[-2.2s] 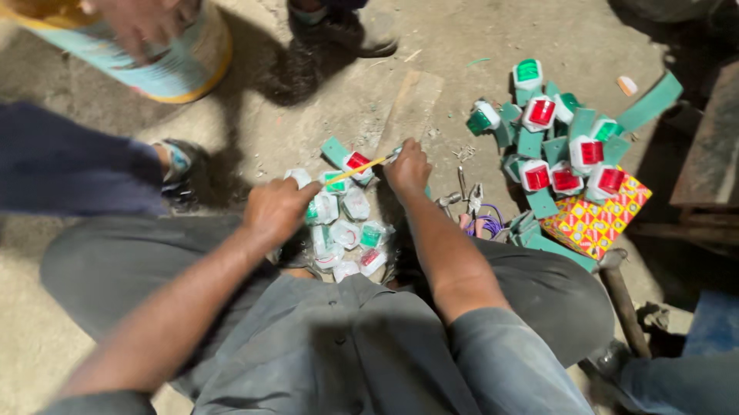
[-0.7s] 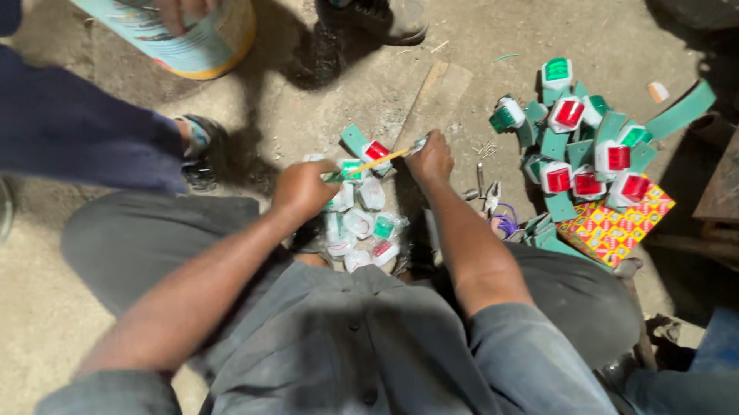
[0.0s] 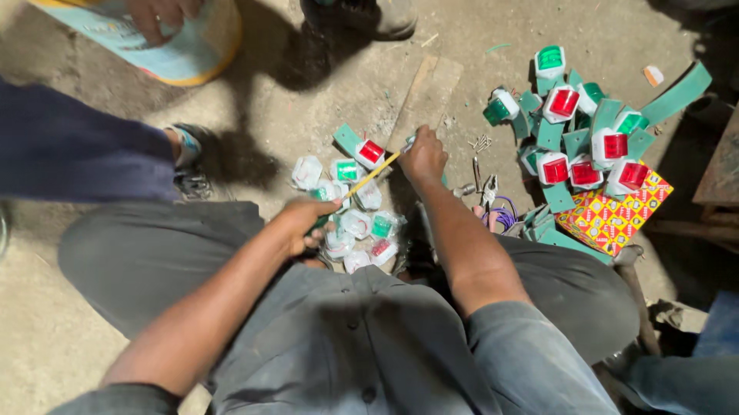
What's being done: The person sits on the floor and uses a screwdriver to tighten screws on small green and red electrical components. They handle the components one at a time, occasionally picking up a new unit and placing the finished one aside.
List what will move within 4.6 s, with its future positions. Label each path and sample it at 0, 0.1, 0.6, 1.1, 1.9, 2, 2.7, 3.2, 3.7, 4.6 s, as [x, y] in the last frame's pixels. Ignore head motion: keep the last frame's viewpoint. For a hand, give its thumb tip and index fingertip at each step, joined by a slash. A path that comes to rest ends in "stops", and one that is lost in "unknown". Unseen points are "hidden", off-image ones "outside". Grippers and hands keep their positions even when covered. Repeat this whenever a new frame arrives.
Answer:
screwdriver with yellow shaft and green handle: [356, 188] [352, 171] [353, 168] [365, 171] [357, 189] [354, 183] [359, 190] [350, 164] [366, 175] [356, 186]
left hand: [334, 193]/[334, 197] [332, 193]/[329, 184] [324, 196]/[329, 181] [330, 187]/[327, 186] [331, 194]/[332, 188] [333, 201]/[333, 191] [337, 205]/[337, 191] [327, 193]/[333, 181] [338, 195]/[331, 184] [338, 201]/[336, 194]

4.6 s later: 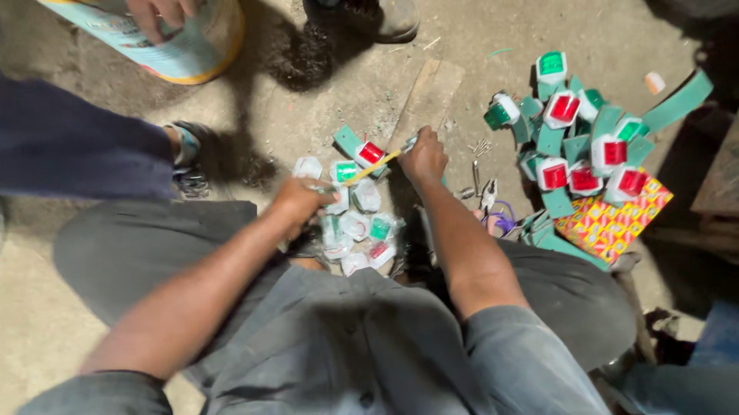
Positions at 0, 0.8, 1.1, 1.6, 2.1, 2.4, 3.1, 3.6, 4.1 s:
screwdriver with yellow shaft and green handle: [354, 179] [348, 165] [356, 173] [358, 184] [380, 188] [410, 189] [422, 225] [424, 187] [488, 109]
red and white lamp on green strap: [412, 142] [412, 147] [411, 148] [413, 150] [461, 121] [563, 92] [577, 136] [591, 133] [556, 164]
left hand: [336, 193]/[336, 186] [332, 196]/[335, 174] [335, 202]/[333, 189] [336, 199]/[329, 187] [341, 220]/[349, 215] [361, 254]/[362, 225] [359, 228]/[352, 232] [367, 238]/[358, 205] [460, 185]/[443, 174]
right hand: [403, 152]/[421, 134] [403, 157]/[422, 142] [404, 158]/[422, 142] [398, 162]/[420, 141] [432, 127]/[473, 101] [517, 104]/[588, 73] [547, 123]/[629, 102] [545, 126]/[617, 111] [601, 154]/[595, 135]

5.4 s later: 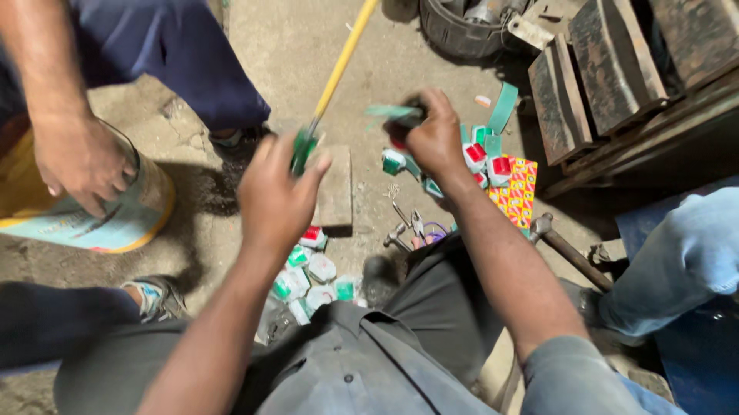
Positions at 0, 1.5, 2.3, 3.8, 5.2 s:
screwdriver with yellow shaft and green handle: [328, 92] [339, 217] [340, 211] [311, 193] [339, 217]
red and white lamp on green strap: [404, 119] [417, 88] [417, 93] [421, 101] [424, 109]
left hand: [333, 162]/[313, 140] [321, 284]/[301, 257] [318, 270]/[308, 247] [279, 241]/[269, 225] [293, 242]/[295, 238]
right hand: [385, 132]/[405, 110] [388, 100]/[423, 76] [387, 107]/[419, 79] [393, 113]/[427, 88] [399, 116]/[432, 91]

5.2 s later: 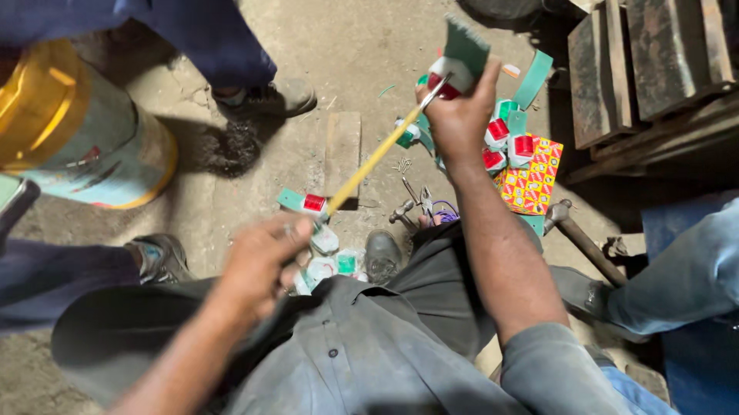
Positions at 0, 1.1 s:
screwdriver with yellow shaft and green handle: [350, 187] [361, 200]
left hand: [300, 209]/[302, 206] [335, 248]/[337, 223]

